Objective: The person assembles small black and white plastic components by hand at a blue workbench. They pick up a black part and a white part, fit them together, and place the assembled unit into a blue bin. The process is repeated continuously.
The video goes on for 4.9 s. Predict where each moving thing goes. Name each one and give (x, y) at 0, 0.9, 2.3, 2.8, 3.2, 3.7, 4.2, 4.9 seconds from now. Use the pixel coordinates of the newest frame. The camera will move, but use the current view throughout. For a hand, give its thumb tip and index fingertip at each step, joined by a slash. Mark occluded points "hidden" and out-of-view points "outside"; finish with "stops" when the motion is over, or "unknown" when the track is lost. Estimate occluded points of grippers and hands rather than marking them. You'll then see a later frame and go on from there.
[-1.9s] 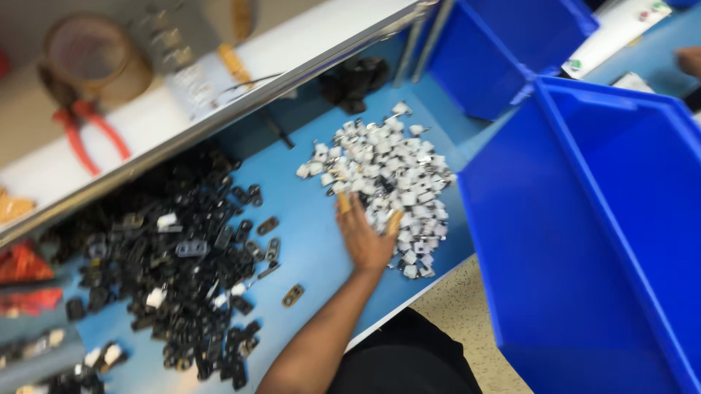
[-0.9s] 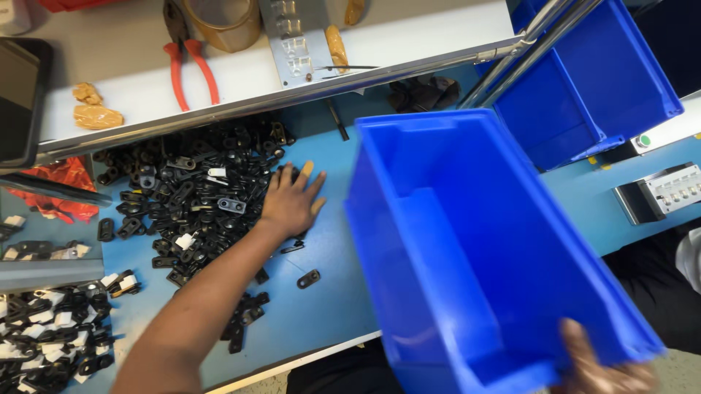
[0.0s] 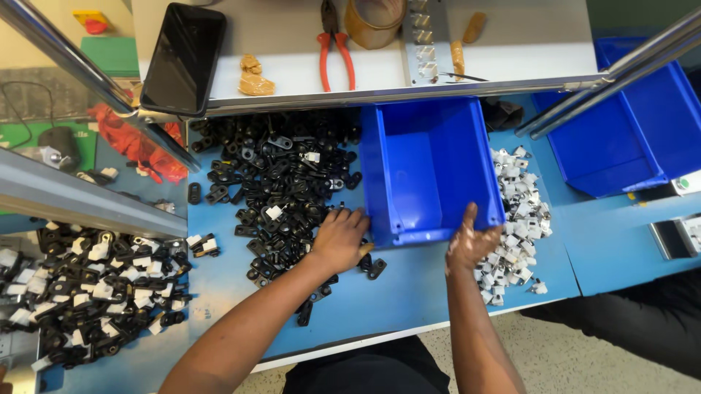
blue plastic bin: (429, 170) (447, 155) (422, 146) stops
pile of black plastic parts: (283, 197) (322, 197) (293, 203) (281, 196) (286, 197) (286, 197) (293, 197) (291, 197)
small white plastic part: (311, 158) (311, 158) (311, 158) (316, 209) (336, 209) hidden hidden (417, 277)
small white plastic part: (274, 212) hidden hidden hidden (271, 230) (276, 241) (294, 250) (318, 261)
left hand: (371, 247)/(364, 221) (340, 110)/(331, 103) (292, 167)/(289, 156) (287, 211)/(271, 185) (273, 236)/(265, 211) (285, 243)/(269, 235) (297, 265)/(307, 247) (304, 258)/(302, 259)
right hand: (474, 202)/(486, 204) (482, 181)/(487, 180) (334, 194)/(334, 185) (317, 210)/(310, 192) (337, 217)/(328, 199) (349, 271)/(334, 256) (338, 273)/(341, 257) (427, 280)/(412, 272)

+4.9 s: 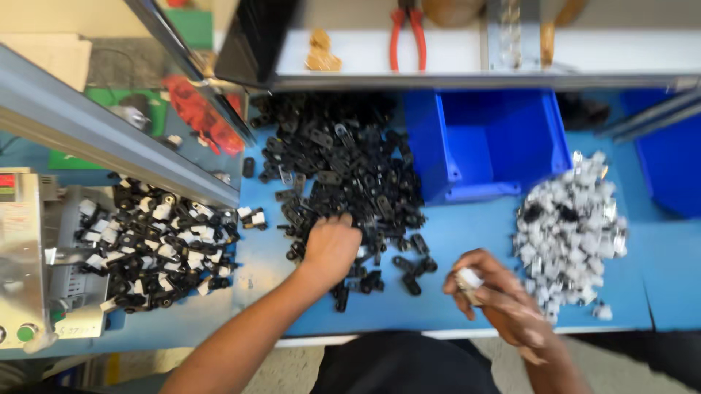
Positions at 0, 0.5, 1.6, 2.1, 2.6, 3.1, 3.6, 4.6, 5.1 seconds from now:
pile of white plastic parts: (567, 235) (567, 235) (567, 235) (567, 235) (567, 235) (567, 235) (567, 235) (567, 235) (565, 208)
pile of black plastic parts: (342, 181) (364, 186) stops
small white plastic part: (469, 280) hidden hidden (502, 221) stops
small white plastic part: (360, 252) (360, 252) (360, 252) (360, 252) (365, 237) (501, 263) hidden hidden hidden
black oval plastic part: (531, 212) (531, 212) (531, 212) (530, 216) (539, 218) (614, 226) (533, 241) hidden hidden
black oval plastic part: (567, 213) (567, 213) hidden hidden hidden (617, 229) (537, 243) hidden hidden
left hand: (348, 243)/(346, 244) (350, 264)/(355, 252) (373, 247)/(365, 237) (375, 262)/(367, 240) (368, 247)/(365, 235) (507, 253)/(516, 252) (387, 229)/(379, 212) (527, 315)/(535, 280) (520, 278)/(529, 233)
right hand: (484, 284)/(466, 274) outside (596, 235)/(588, 219) (571, 226)/(548, 209) (570, 221)/(552, 202) (619, 232)/(614, 219) (541, 249)/(533, 237) (569, 321)/(625, 268) (547, 274)/(581, 243)

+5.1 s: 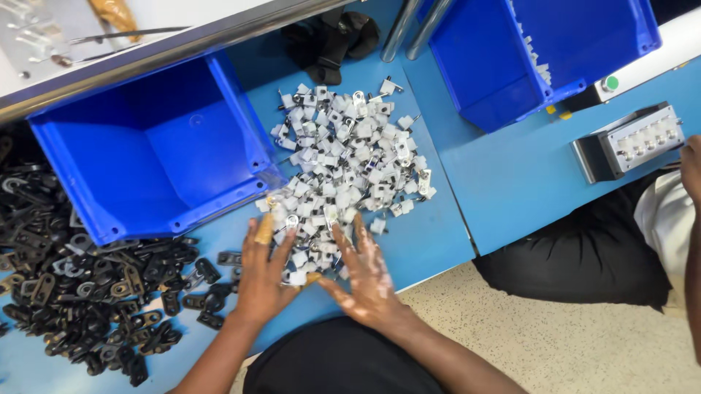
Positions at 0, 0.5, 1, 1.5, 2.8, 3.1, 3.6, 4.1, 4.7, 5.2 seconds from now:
pile of white plastic parts: (345, 175) (342, 168) (343, 190) (343, 190) (343, 190) (343, 190) (343, 190) (343, 190) (343, 190) (325, 188)
pile of black plastic parts: (88, 279) (88, 279) (88, 279) (17, 264) (81, 246) (98, 242) (77, 244) (96, 239) stops
left hand: (311, 278)/(296, 231) (325, 270)/(301, 218) (90, 345)/outside (129, 329)/(46, 341) outside outside (130, 328)/(80, 319) (173, 349)/(115, 326) (207, 345)/(129, 331) (195, 356)/(120, 344)
right hand: (326, 271)/(355, 222) (361, 207)/(390, 174) (175, 297)/(183, 247) (129, 312)/(130, 282) (188, 322)/(174, 280) (183, 309)/(182, 258) (158, 327)/(164, 267) (224, 294)/(229, 253) (366, 232)/(407, 197) (314, 299)/(339, 244)

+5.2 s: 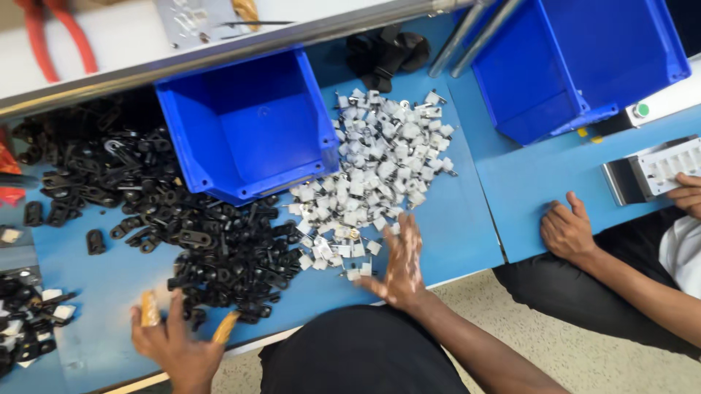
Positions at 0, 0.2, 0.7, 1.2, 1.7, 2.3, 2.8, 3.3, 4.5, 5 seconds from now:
pile of black plastic parts: (170, 208) (170, 208) (169, 194) (166, 204) stops
small white plastic part: hidden hidden hidden hidden (352, 263) (366, 283) (364, 273) (320, 288) (309, 304) (291, 308)
black oval plastic part: hidden hidden hidden hidden hidden (321, 289) (335, 294) (306, 300) (302, 295) (277, 315)
left hand: (241, 315)/(183, 289) (247, 313)/(185, 280) (259, 271)/(215, 244) (270, 306)/(250, 283) (271, 283)/(268, 256) (304, 302)/(305, 284) (334, 301)/(335, 291) (300, 291)/(311, 276) (301, 311)/(302, 281) (275, 329)/(269, 303)
right hand: (355, 273)/(385, 222) (334, 282)/(349, 223) (318, 269)/(330, 217) (346, 274)/(340, 256) (350, 277)/(351, 262) (367, 290)/(360, 280) (366, 284)/(365, 268) (325, 297)/(322, 279) (313, 317)/(310, 291) (296, 316)/(288, 299)

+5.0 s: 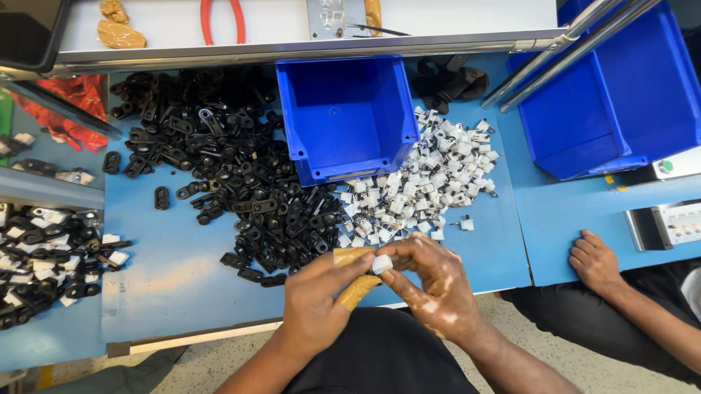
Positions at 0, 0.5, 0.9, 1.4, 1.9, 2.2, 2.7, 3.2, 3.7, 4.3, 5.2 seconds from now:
small white plastic part: (381, 264) (353, 257) (444, 253) (438, 254) (421, 265) (422, 267) (434, 260) (434, 265) (432, 258) (444, 262) (409, 276)
black oval plastic part: (372, 266) (367, 260) (413, 252) (414, 264) (402, 285) (400, 272) (405, 259) (401, 281) (408, 260) (433, 262) (396, 263)
left hand: (366, 280)/(367, 254) (372, 262)/(368, 244) (402, 268)/(405, 241) (385, 256)/(388, 235) (388, 276)/(384, 252) (388, 272)/(385, 242) (386, 269)/(391, 244) (377, 261)/(384, 255) (382, 276)/(380, 247) (387, 279)/(379, 254) (369, 271)/(370, 249)
right hand: (383, 273)/(381, 255) (367, 281)/(383, 257) (408, 277)/(420, 249) (411, 265)/(413, 246) (401, 270)/(401, 253) (398, 283)/(404, 256) (394, 281)/(410, 254) (405, 267)/(405, 255) (397, 280)/(405, 252) (398, 295)/(410, 260) (381, 289)/(391, 264)

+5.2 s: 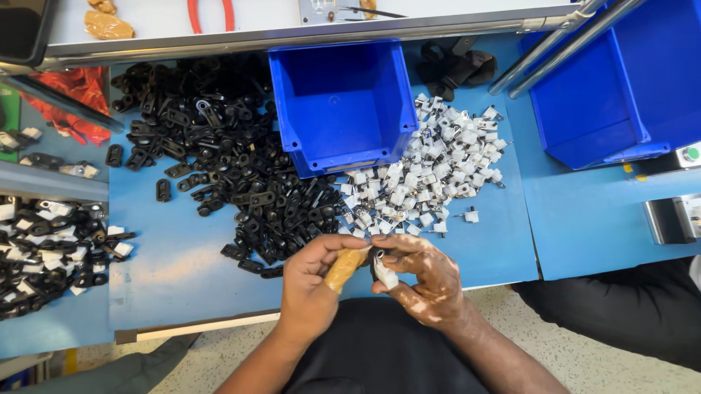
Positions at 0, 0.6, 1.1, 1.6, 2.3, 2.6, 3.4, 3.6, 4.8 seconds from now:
small white plastic part: (386, 275) (362, 280) (357, 76) stops
black oval plastic part: (377, 260) (327, 261) (376, 79) stops
small white plastic part: hidden hidden (403, 246) (398, 267) (400, 259) (386, 257) (391, 249) (390, 251) (424, 253)
black oval plastic part: hidden hidden hidden (356, 234) (367, 261) (364, 258) (381, 257) (380, 267) (399, 250)
left hand: (361, 266)/(362, 243) (351, 274)/(360, 248) (360, 252)/(357, 244) (348, 249)/(348, 234) (354, 252)/(367, 249) (359, 251)/(373, 261) (372, 263)/(376, 241) (372, 257)/(377, 242) (386, 259)/(382, 236)
right hand: (373, 284)/(382, 259) (340, 296)/(366, 265) (400, 247)/(403, 223) (402, 278)/(396, 270) (401, 272)/(399, 255) (392, 262)/(390, 249) (393, 260)/(394, 239) (394, 259)/(393, 240) (404, 269)/(408, 251)

